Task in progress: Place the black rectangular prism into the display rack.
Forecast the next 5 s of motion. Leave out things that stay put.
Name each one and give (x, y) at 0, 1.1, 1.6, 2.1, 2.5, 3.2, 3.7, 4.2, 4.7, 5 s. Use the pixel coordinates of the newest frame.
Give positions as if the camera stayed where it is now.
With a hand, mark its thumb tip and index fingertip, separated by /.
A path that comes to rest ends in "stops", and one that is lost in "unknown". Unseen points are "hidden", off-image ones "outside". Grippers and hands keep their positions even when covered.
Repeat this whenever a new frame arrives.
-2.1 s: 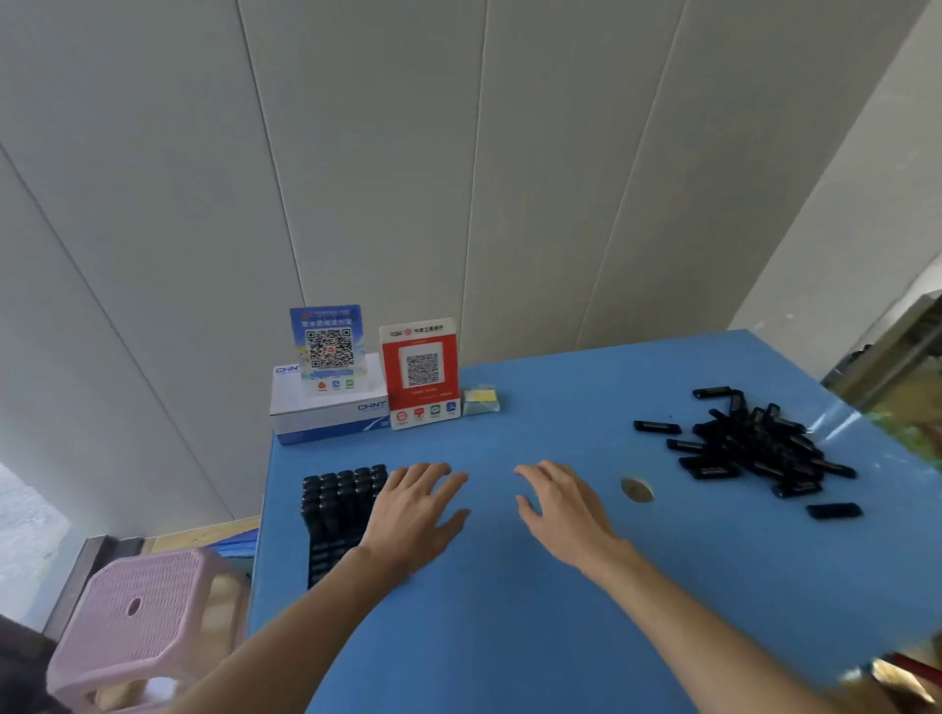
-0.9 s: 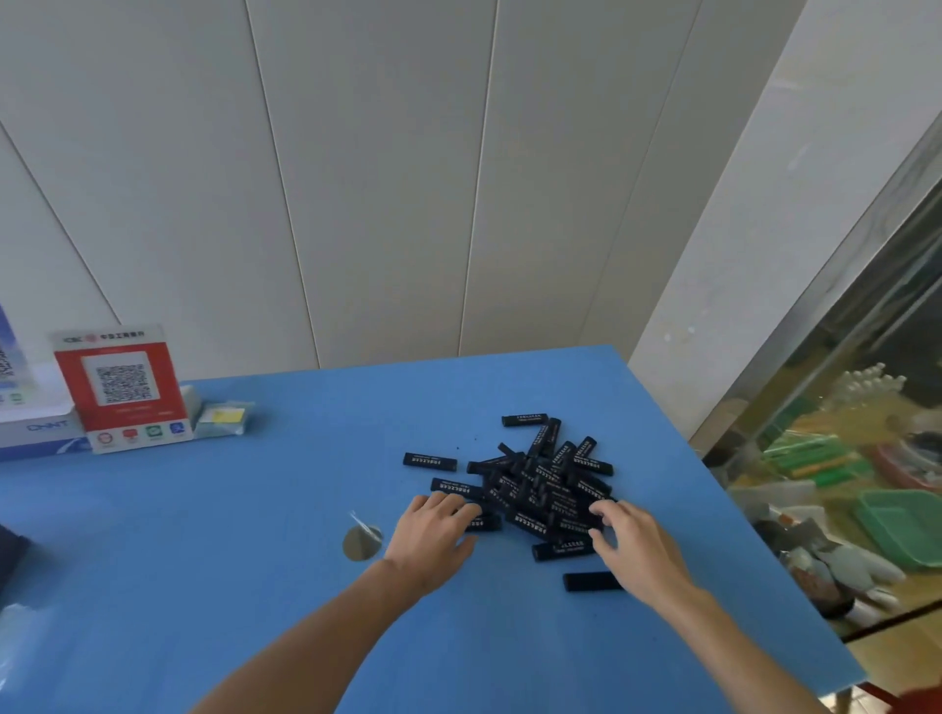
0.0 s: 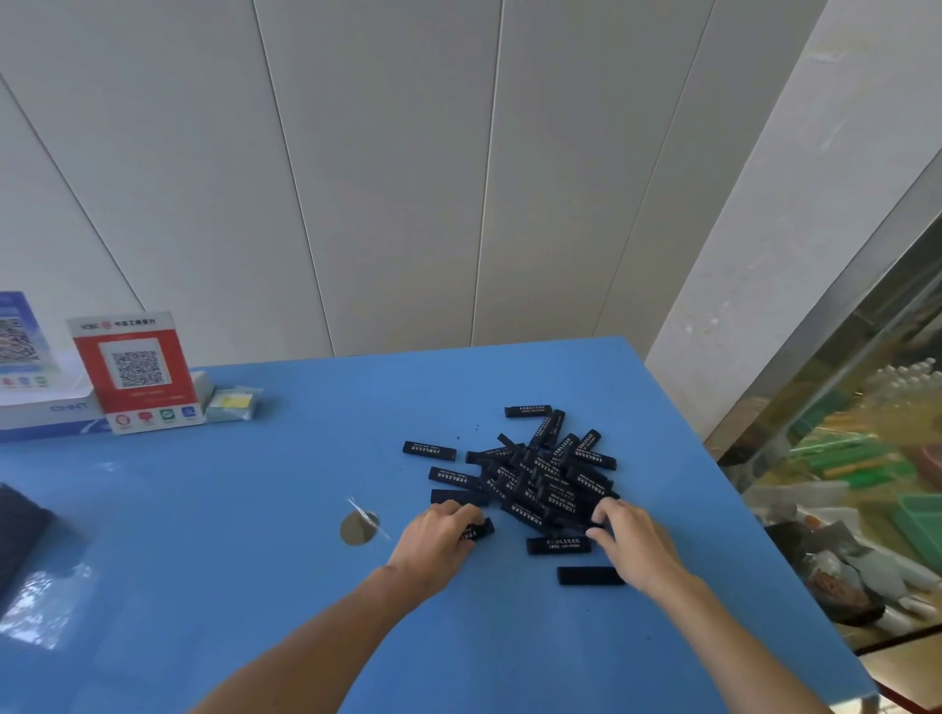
black rectangular prism: (473, 533) (237, 509) outside outside outside outside outside hidden hidden hidden
black rectangular prism: (593, 527) (301, 470) outside outside outside outside outside hidden hidden hidden
left hand: (469, 533)/(478, 509) (242, 523)/(249, 482) outside outside outside outside outside outside (129, 643)/(153, 595) outside/(328, 675)
right hand: (589, 525)/(594, 521) (310, 464)/(312, 454) outside outside outside outside outside outside (239, 635)/(278, 587) outside/(505, 702)

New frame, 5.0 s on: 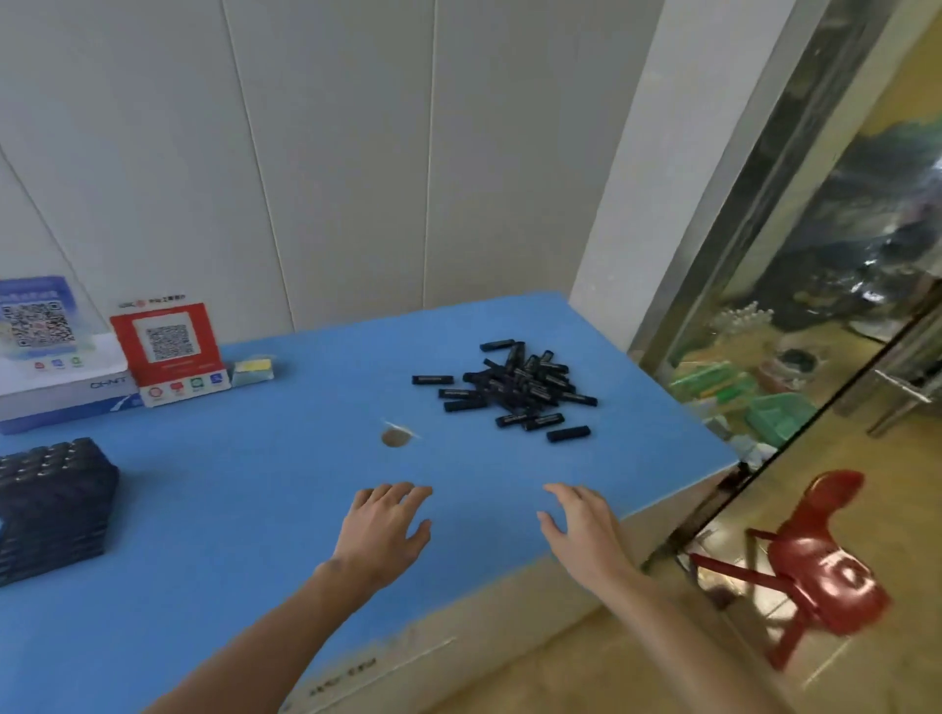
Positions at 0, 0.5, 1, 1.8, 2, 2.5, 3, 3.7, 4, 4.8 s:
black rectangular prism: (543, 421) (543, 421) (537, 431) (527, 436) (521, 439) (432, 493) (296, 566) (87, 558) (34, 549) (17, 513)
black rectangular prism: (578, 397) (578, 397) (583, 397) (597, 387) (578, 370) (493, 431) (365, 488) (185, 462) (136, 458) (58, 483)
left hand: (425, 530)/(424, 501) (519, 471)/(511, 451) (552, 413)/(547, 399) (564, 422)/(561, 403) (565, 425)/(555, 394) (487, 483)/(464, 451) (342, 563)/(307, 523) (103, 537)/(66, 496) (39, 533)/(16, 488) outside
right hand: (541, 504)/(546, 478) (619, 459)/(618, 442) (603, 390)/(600, 382) (614, 382)/(612, 378) (598, 367)/(588, 356) (513, 414)/(502, 405) (373, 466)/(359, 458) (176, 439)/(160, 428) (119, 438)/(102, 426) (20, 472)/(8, 459)

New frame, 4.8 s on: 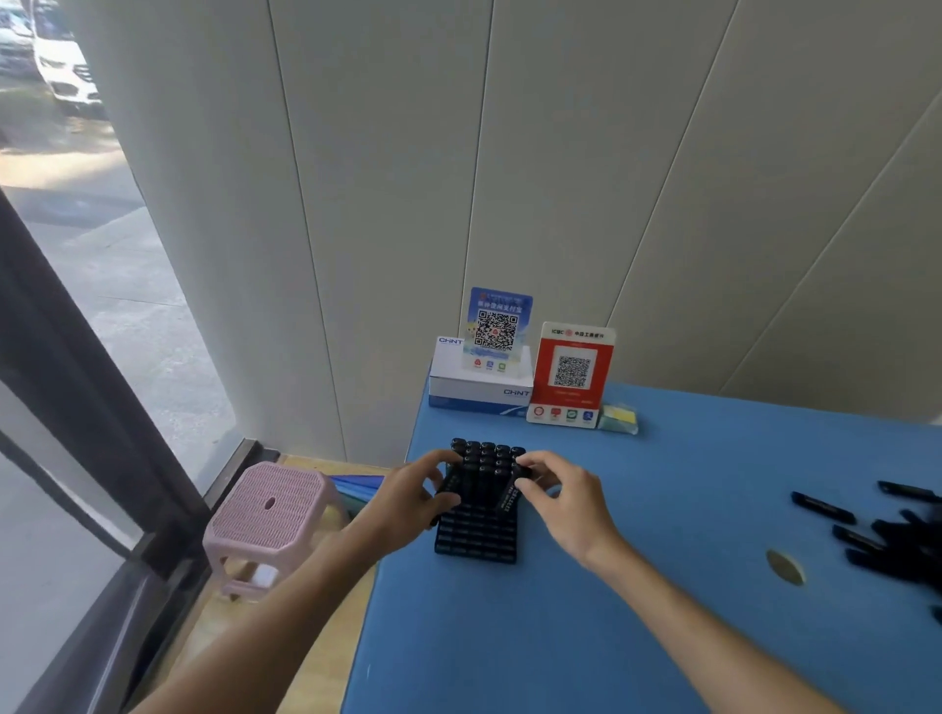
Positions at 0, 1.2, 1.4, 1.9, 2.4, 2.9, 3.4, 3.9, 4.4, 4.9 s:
black rectangular prism: (447, 487) (451, 474) (453, 475) (453, 474) (447, 480) (436, 484) (446, 485) (447, 476) (452, 464) (454, 477)
black rectangular prism: (514, 490) (484, 480) (481, 480) (470, 477) (481, 474) (490, 471) (505, 479) (487, 479) (473, 478) (476, 481)
left hand: (457, 496)/(461, 460) (452, 483)/(452, 467) (450, 484)/(451, 467) (455, 479)/(456, 464) (450, 488)/(447, 473) (442, 489)/(453, 471) (451, 485)/(467, 468) (444, 485)/(467, 449) (451, 472)/(459, 448) (449, 480)/(452, 468)
right hand: (519, 482)/(515, 466) (477, 481)/(473, 464) (475, 480)/(469, 462) (470, 492)/(469, 476) (474, 474)/(473, 463) (477, 471)/(476, 459) (497, 479)/(496, 467) (482, 473)/(480, 460) (470, 482)/(467, 469) (471, 477)/(468, 466)

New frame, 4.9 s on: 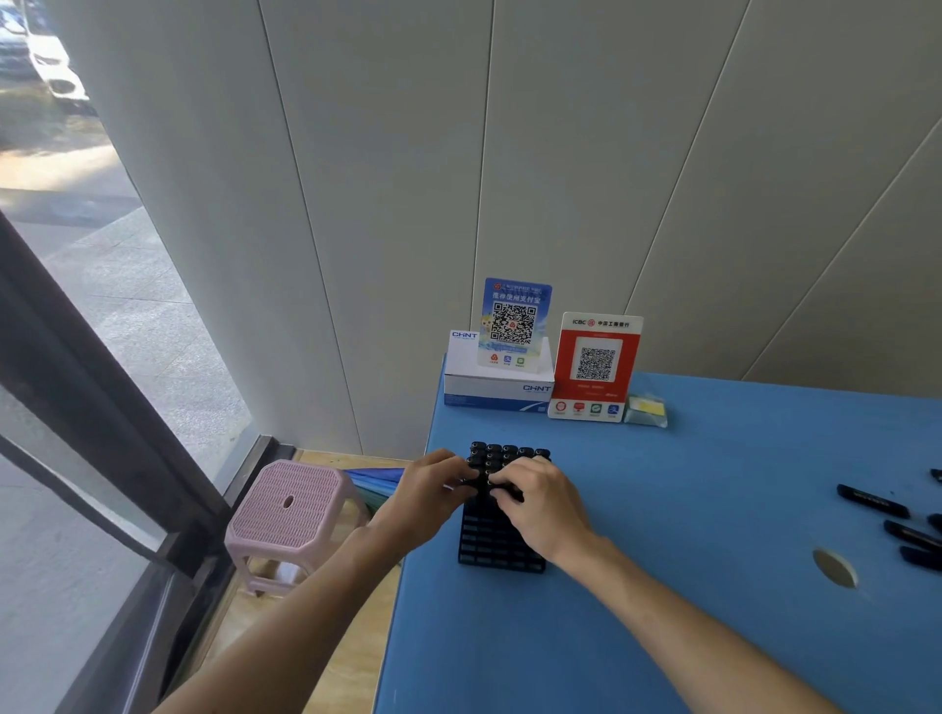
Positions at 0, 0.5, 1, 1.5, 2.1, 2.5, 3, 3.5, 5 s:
left hand: (470, 488)/(473, 475) (472, 485)/(479, 471) (472, 487)/(480, 471) (470, 486)/(481, 471) (463, 486)/(470, 463) (503, 508)/(504, 474) (805, 658)/(799, 611) outside outside
right hand: (494, 484)/(490, 473) (495, 494)/(496, 484) (496, 503)/(492, 491) (492, 493)/(489, 488) (495, 493)/(494, 473) (603, 501)/(612, 465) outside outside outside

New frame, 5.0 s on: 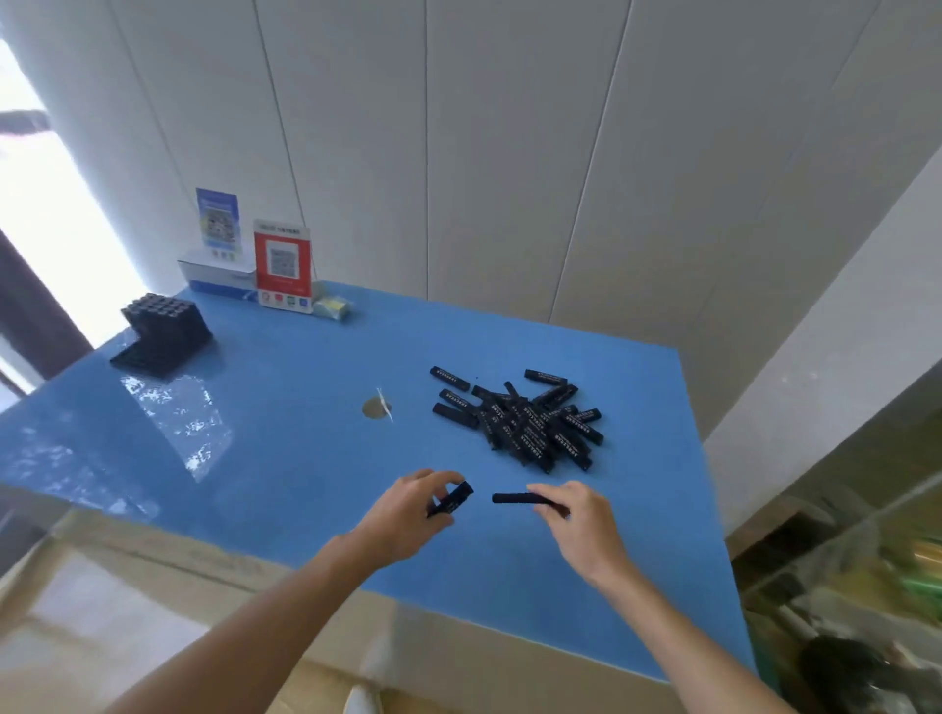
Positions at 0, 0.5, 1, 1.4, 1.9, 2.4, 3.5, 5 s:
black rectangular prism: (450, 499) (275, 460) (105, 419) (84, 360) (118, 321) (140, 312) (147, 318) hidden
black rectangular prism: (523, 499) (348, 454) (210, 389) (164, 329) (162, 308) (152, 311) (151, 316) hidden
left hand: (453, 513)/(464, 476) (279, 473)/(291, 431) (108, 431)/(124, 397) (92, 366)/(93, 334) (118, 327)/(122, 308) (140, 315)/(131, 304) (144, 322)/(143, 312) (327, 486)/(344, 482)
right hand: (538, 504)/(527, 484) (352, 452)/(353, 437) (217, 391)/(202, 376) (168, 329)/(164, 313) (162, 314)/(158, 302) (152, 311)/(156, 302) (152, 325)/(151, 319) (425, 539)/(450, 518)

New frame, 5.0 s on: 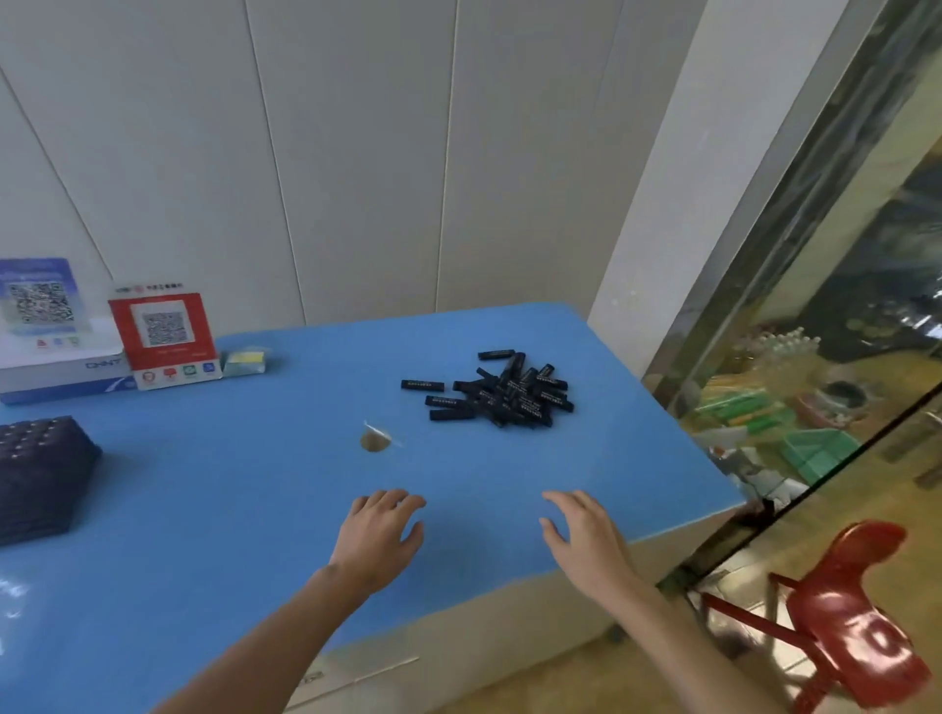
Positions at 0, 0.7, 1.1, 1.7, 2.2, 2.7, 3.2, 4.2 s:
black rectangular prism: hidden hidden hidden (533, 412) (546, 406) (555, 411) (470, 463) (131, 515)
black rectangular prism: hidden (538, 411) (541, 410) (577, 410) (610, 393) (604, 405) (517, 435) (234, 469)
left hand: (417, 523)/(417, 515) (502, 412)/(504, 400) (519, 402)/(523, 391) (538, 427)/(540, 405) (548, 410)/(551, 400) (551, 420)/(558, 385) (474, 474)/(474, 430) (149, 531)/(137, 473)
right hand: (543, 511)/(544, 488) (554, 414)/(554, 405) (545, 416)/(546, 408) (584, 416)/(579, 405) (612, 398)/(608, 393) (605, 404)/(598, 394) (519, 430)/(508, 414) (233, 461)/(217, 452)

